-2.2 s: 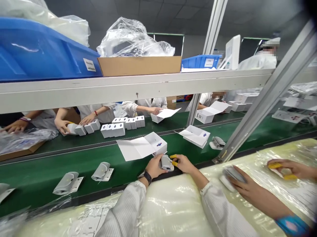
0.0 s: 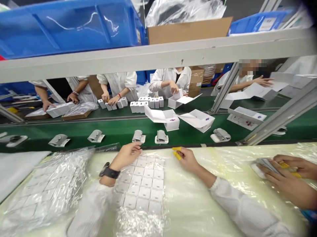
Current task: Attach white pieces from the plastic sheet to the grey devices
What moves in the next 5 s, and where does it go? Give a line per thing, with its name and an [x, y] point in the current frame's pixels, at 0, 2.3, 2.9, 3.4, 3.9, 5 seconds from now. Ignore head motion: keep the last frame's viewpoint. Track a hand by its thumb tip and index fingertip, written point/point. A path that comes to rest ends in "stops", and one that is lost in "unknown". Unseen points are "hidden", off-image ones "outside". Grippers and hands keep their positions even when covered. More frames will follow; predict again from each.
grey device: [161, 138] [161, 138] [198, 133] [203, 133] [211, 133] [218, 130]
left hand: [143, 150]/[143, 145] [182, 142]/[182, 138] [196, 136]/[196, 130] [201, 137]/[199, 130] [207, 137]/[206, 130] [212, 134]/[211, 127]

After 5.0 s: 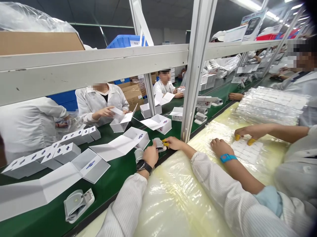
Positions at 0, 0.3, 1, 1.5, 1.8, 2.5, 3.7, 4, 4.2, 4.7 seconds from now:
grey device: [158, 144] [162, 141] [169, 145] [169, 145] [169, 145] [169, 145] hidden hidden hidden hidden
grey device: [139, 155] [139, 155] [150, 152] [142, 174] [142, 174] [142, 174] [142, 174] [142, 174] [142, 174] hidden
grey device: hidden hidden outside outside outside outside [74, 209] [89, 193] [92, 193] [103, 187]
small white piece: hidden hidden hidden hidden hidden outside [102, 194] [106, 185] [109, 184] hidden
left hand: [157, 149]/[154, 141] [159, 148]/[158, 140] [157, 159]/[148, 144] outside outside outside [87, 215]/[87, 197] [92, 208]/[94, 191] [95, 205]/[98, 188] [104, 200]/[107, 182]
right hand: [166, 146]/[164, 146] [169, 143]/[166, 140] [173, 159]/[174, 162] [133, 228]/[130, 225] outside outside [102, 206]/[106, 193] [109, 190]/[109, 185] [112, 190]/[112, 183] [118, 177]/[117, 174]

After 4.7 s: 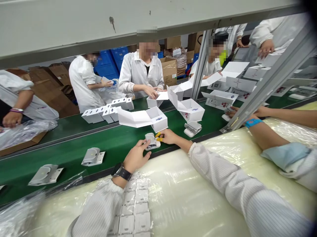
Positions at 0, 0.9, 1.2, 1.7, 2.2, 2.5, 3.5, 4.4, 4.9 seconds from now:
grey device: [152, 141] [176, 153] stops
grey device: [93, 157] [93, 157] [93, 157] [93, 157] [120, 149] [125, 146] [190, 126] stops
grey device: [46, 175] [46, 175] [46, 175] [46, 175] [46, 175] [46, 175] [46, 175] [46, 175] [121, 152]
small white piece: hidden hidden [134, 225] [120, 181] [133, 145] [137, 144] hidden hidden hidden
small white piece: hidden hidden hidden hidden hidden hidden [123, 213] [124, 177] [134, 148]
left hand: [150, 151]/[151, 140] [124, 211]/[129, 208] [124, 213]/[128, 210] [115, 187]/[120, 184] [122, 155]/[124, 145] [126, 154]/[129, 143] [115, 211]/[123, 207] [116, 183]/[121, 181] [124, 160]/[126, 149]
right hand: [157, 139]/[155, 137] [143, 226]/[144, 215] outside/[147, 229] [121, 192]/[124, 176] [134, 149]/[134, 143] [138, 149]/[139, 144] [129, 232]/[130, 222] [124, 188]/[128, 173] [137, 152]/[137, 146]

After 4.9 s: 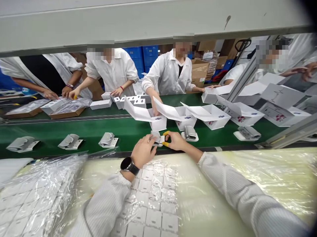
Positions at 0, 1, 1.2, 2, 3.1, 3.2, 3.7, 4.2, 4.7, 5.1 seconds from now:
grey device: [157, 138] [207, 134] stops
grey device: [108, 140] [108, 140] [108, 140] [108, 140] [151, 138] [152, 137] [160, 137] [167, 137] [174, 136] [181, 135]
small white piece: hidden hidden [145, 173] [145, 171] [156, 139] [158, 138] [165, 139] [170, 138] [177, 138] [184, 137]
left hand: [155, 147]/[157, 138] [145, 174]/[148, 174] [137, 177]/[141, 171] [141, 173]/[145, 170] [146, 149]/[151, 137] [147, 150]/[152, 137] [153, 151]/[159, 137] [160, 150]/[167, 136] [166, 150]/[174, 136] [171, 149]/[180, 135]
right hand: [164, 144]/[164, 138] [163, 173]/[166, 173] [150, 179]/[149, 176] [147, 175]/[150, 166] [158, 144]/[158, 140] [159, 144]/[161, 141] [166, 144]/[168, 141] [171, 140]/[172, 139] [178, 144]/[181, 140] [184, 142]/[185, 140]

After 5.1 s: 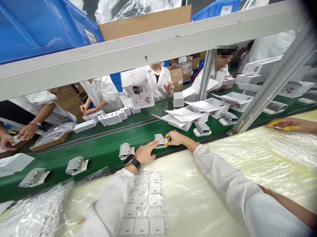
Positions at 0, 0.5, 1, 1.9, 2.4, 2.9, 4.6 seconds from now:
grey device: [160, 140] [164, 140] [169, 138] [179, 135] [182, 138] stops
small white piece: [165, 140] [168, 140] [173, 139] hidden hidden hidden hidden
left hand: [154, 155]/[160, 140] [159, 155]/[163, 140] [163, 153]/[168, 138] [175, 151]/[178, 135] [130, 189]/[133, 187] [122, 195]/[128, 191] unknown
right hand: [167, 145]/[167, 143] [168, 145]/[169, 142] [173, 144]/[176, 141] [184, 135]/[183, 131] [156, 191]/[155, 190] [131, 201]/[132, 191] [132, 203]/[135, 203]

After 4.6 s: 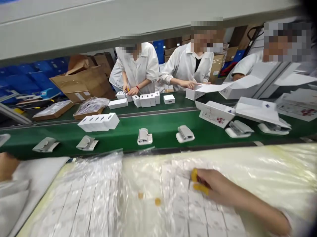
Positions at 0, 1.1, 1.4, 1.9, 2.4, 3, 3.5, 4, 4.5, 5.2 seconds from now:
grey device: [145, 137] [145, 137] [145, 137] [145, 137] [185, 127] [194, 129] [217, 139] stops
small white piece: hidden [211, 218] [198, 171] [183, 143] [181, 133] hidden hidden hidden hidden hidden
right hand: [196, 185]/[199, 187] outside/[218, 224] [202, 183]/[196, 163] [184, 147]/[182, 142] [182, 138]/[182, 134] [188, 132]/[186, 130] [195, 180]/[192, 175] [182, 169]/[182, 165] [182, 169]/[183, 164] [182, 170]/[187, 167]

